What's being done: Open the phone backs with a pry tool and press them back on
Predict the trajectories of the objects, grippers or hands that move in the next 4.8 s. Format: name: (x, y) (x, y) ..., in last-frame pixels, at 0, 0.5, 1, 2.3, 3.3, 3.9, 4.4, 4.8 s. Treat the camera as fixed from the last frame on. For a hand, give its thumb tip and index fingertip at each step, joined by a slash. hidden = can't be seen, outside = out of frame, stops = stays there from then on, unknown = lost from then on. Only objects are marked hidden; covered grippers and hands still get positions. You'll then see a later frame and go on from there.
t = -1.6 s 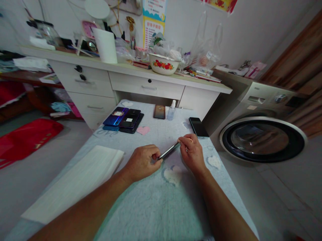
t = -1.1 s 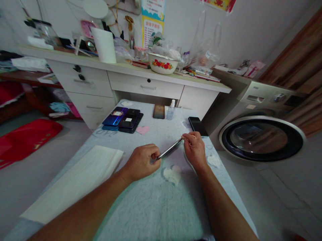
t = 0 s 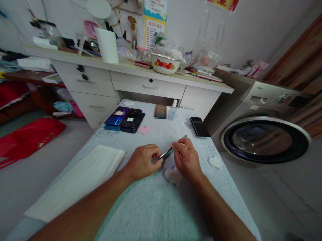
small orange pry tool: (182, 145) (172, 153) (177, 149) (178, 148) (193, 137) (188, 136) (187, 138) (186, 139)
left hand: (159, 159)/(157, 162) (159, 158)/(157, 162) (160, 158)/(159, 160) (160, 158)/(158, 161) (156, 159)/(156, 161) (156, 157)/(155, 158) (155, 152)/(153, 155) (158, 150)/(157, 154)
right hand: (177, 149)/(171, 146) (167, 158)/(161, 156) (171, 154)/(165, 152) (172, 153)/(166, 150) (186, 138)/(182, 136) (188, 137)/(186, 136) unknown

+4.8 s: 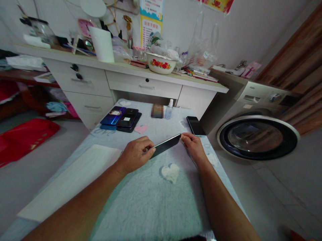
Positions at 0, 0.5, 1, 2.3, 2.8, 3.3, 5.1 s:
small orange pry tool: (182, 137) (181, 139) (180, 141) (179, 142) (181, 140) (178, 144) (179, 144)
left hand: (154, 149)/(153, 152) (152, 148)/(151, 153) (153, 148)/(152, 152) (152, 144)/(154, 146) stops
right hand: (183, 136)/(180, 137) (182, 136)/(179, 137) (180, 139)/(179, 143) (179, 142)/(177, 144) (180, 139)/(178, 140) (178, 144)/(175, 145) (179, 146)/(175, 146)

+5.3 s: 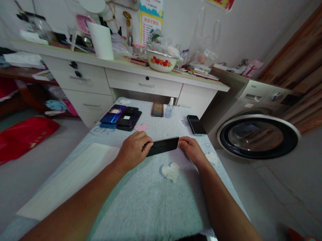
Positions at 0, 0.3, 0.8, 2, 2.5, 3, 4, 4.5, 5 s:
black smartphone with silver edge: (160, 146) (161, 147) (162, 147) (166, 147) (166, 147) (165, 146) (166, 139) (160, 139) (162, 140)
small orange pry tool: (180, 143) (181, 140) (181, 143) (184, 135) hidden hidden (188, 131) (182, 127) (185, 129)
right hand: (180, 143)/(176, 143) (180, 139)/(178, 140) (180, 146)/(177, 147) (185, 134)/(180, 135) (184, 144)/(179, 144) (183, 144)/(180, 143) (186, 134)/(181, 133) (176, 134)/(171, 129) (178, 133)/(173, 129)

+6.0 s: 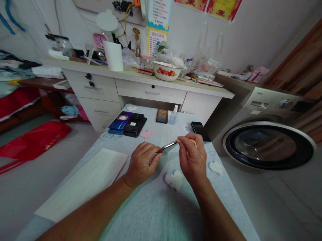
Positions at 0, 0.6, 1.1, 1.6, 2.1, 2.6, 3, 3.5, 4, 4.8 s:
small orange pry tool: (190, 141) (179, 148) (191, 139) (179, 141) (180, 141) (183, 139) (183, 139) (183, 140) (176, 144) (168, 150)
left hand: (162, 153)/(162, 153) (162, 154)/(162, 154) (161, 153)/(161, 154) (159, 152)/(159, 153) (161, 153)/(161, 153) (160, 152)/(161, 150) (157, 152)/(159, 150) (160, 155)/(161, 154) (158, 159)/(158, 161) (158, 159)/(157, 162)
right hand: (183, 144)/(177, 139) (173, 153)/(166, 144) (184, 143)/(179, 137) (179, 142)/(175, 140) (179, 143)/(175, 141) (179, 144)/(175, 140) (179, 144)/(175, 141) (178, 144)/(173, 141) (170, 149)/(165, 146) (164, 155)/(158, 154)

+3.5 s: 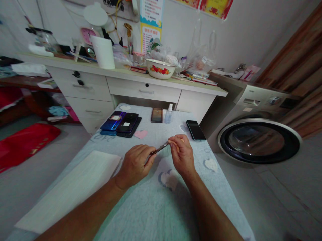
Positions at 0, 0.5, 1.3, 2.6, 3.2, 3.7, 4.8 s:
black smartphone with silver edge: (159, 149) (160, 149) (167, 149) (162, 152) (163, 151) (159, 151) (163, 150)
small orange pry tool: (177, 139) (171, 143) (163, 150) (169, 146) (184, 139) (164, 146) (184, 138)
left hand: (154, 155)/(156, 154) (153, 159)/(153, 161) (152, 159)/(152, 163) (151, 158)/(151, 162) stops
right hand: (173, 143)/(168, 141) (165, 149)/(160, 146) (159, 155)/(152, 154) (165, 150)/(159, 150) (180, 143)/(174, 143) (160, 151)/(154, 151) (179, 141)/(174, 140)

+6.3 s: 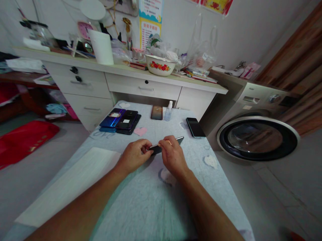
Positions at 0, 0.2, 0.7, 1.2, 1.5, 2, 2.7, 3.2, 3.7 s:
small orange pry tool: (167, 142) (177, 138) (176, 138) (181, 136) (186, 135) (184, 136) (168, 142) (174, 140) (173, 140)
right hand: (163, 146)/(157, 145) (172, 141)/(166, 140) (172, 142)/(166, 140) (177, 139)/(171, 137) (181, 137)/(176, 136) (179, 138)/(174, 137) (164, 147)/(158, 145) (170, 144)/(164, 142) (168, 145)/(162, 143)

